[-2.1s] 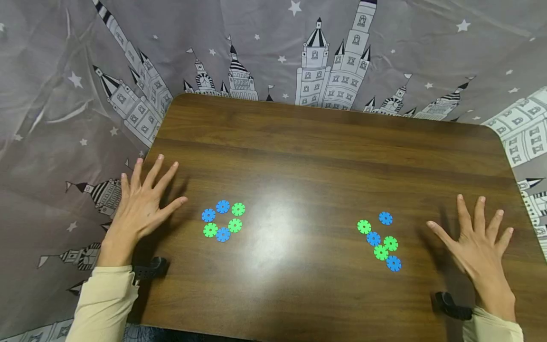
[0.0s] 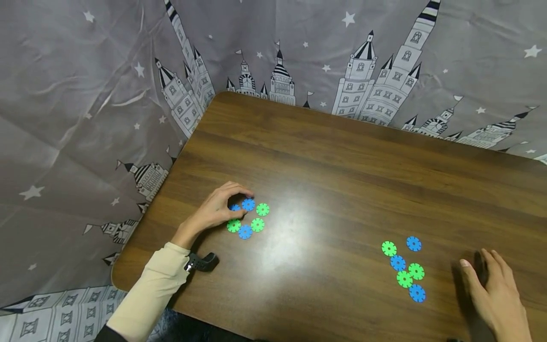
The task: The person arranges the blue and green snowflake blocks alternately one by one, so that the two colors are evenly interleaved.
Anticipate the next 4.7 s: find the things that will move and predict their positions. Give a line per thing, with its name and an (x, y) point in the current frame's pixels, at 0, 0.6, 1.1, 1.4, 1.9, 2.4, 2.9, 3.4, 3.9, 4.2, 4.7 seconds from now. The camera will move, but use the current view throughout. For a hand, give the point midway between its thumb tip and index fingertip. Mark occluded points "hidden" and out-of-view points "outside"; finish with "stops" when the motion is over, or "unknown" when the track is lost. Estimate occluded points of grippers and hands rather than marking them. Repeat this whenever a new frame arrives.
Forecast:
blue snowflake block: (248, 204) (250, 201) (251, 179) (253, 169) stops
left hand: (239, 204) (243, 199) (245, 177) (247, 167) (250, 162) stops
right hand: (466, 255) (468, 253) (468, 248) (469, 249) (469, 252) (467, 250) (470, 254) (466, 254) (435, 240) (389, 223) (289, 211)

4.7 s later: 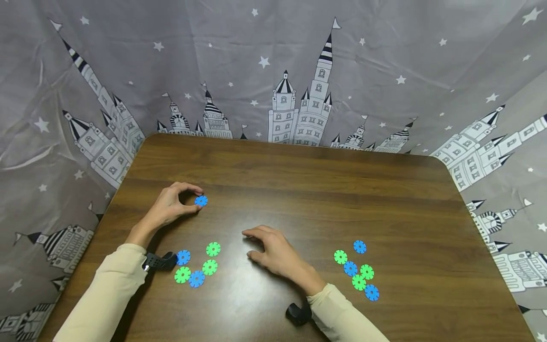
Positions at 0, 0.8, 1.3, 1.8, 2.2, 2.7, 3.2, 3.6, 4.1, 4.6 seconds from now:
green snowflake block: (213, 249) (213, 249) (214, 251) (219, 251) (229, 240) (239, 217) (232, 204) (221, 201) (214, 202) (213, 203)
right hand: (236, 242) (203, 247) (202, 250) (208, 251) (216, 242) (226, 217) (219, 204) (209, 200) (203, 202) (202, 202)

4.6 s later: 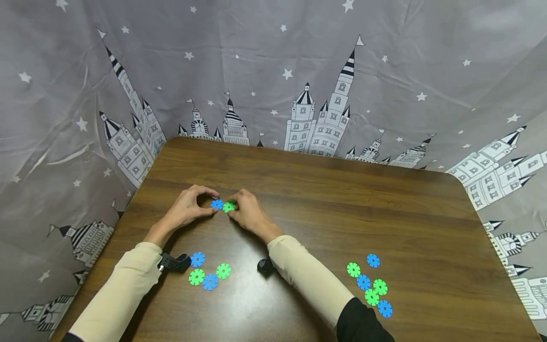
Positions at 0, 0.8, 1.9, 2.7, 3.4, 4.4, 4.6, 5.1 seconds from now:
blue snowflake block: (197, 259) (197, 259) (198, 259) (205, 258) (205, 263) (224, 253) (233, 247) (249, 230)
left hand: (208, 203) (215, 199) (221, 206) stops
right hand: (219, 206) (211, 259) (185, 257) (195, 257) (196, 262) (215, 254) (225, 248) (236, 231)

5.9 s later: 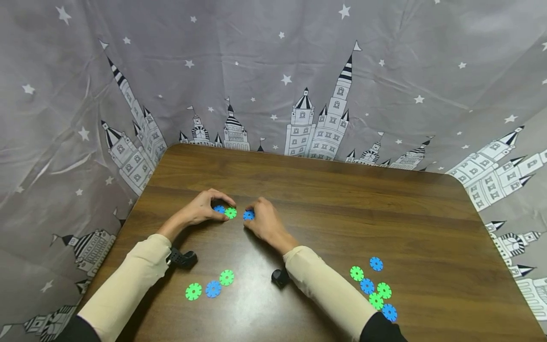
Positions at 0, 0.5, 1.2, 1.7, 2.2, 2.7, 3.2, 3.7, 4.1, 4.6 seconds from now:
green snowflake block: (227, 277) (227, 277) (227, 277) (227, 277) (227, 277) (224, 276) (226, 285) (243, 280) (255, 264) (267, 242)
right hand: (237, 215) (232, 212) (218, 222) (214, 269) (216, 278) (215, 278) (218, 287) (232, 282) (244, 265) (254, 243)

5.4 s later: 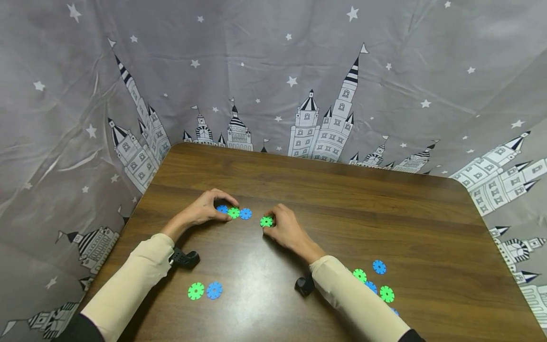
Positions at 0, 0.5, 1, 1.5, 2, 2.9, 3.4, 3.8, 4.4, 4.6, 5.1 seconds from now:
green snowflake block: (267, 222) (261, 215) stops
blue snowflake block: (215, 291) (215, 291) (215, 291) (215, 291) (215, 291) (213, 301) (211, 316) (211, 314) (214, 315) (220, 312) (249, 291)
left hand: (225, 212) (225, 212) (223, 212) (224, 212) (225, 212) (227, 212) (244, 212) (247, 213) stops
right hand: (256, 222) (249, 215) (247, 214) (245, 214) (211, 269) (205, 297) (203, 313) (203, 311) (203, 314) (209, 312) (238, 291)

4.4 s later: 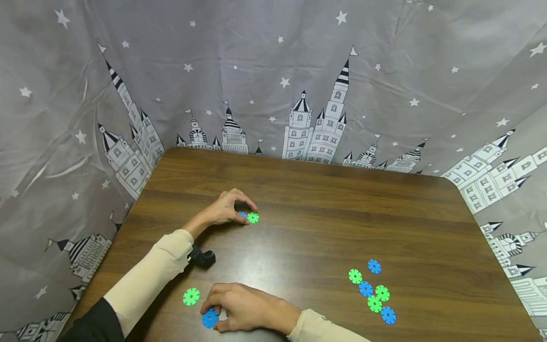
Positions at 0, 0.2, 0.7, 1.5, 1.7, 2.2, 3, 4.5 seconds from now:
blue snowflake block: (210, 318) (217, 316) (246, 293) (268, 254) (272, 245) (272, 231) (266, 219) (265, 220)
right hand: (199, 318) (205, 316) (234, 294) (257, 255) (260, 246) (261, 231) (255, 219) (227, 244)

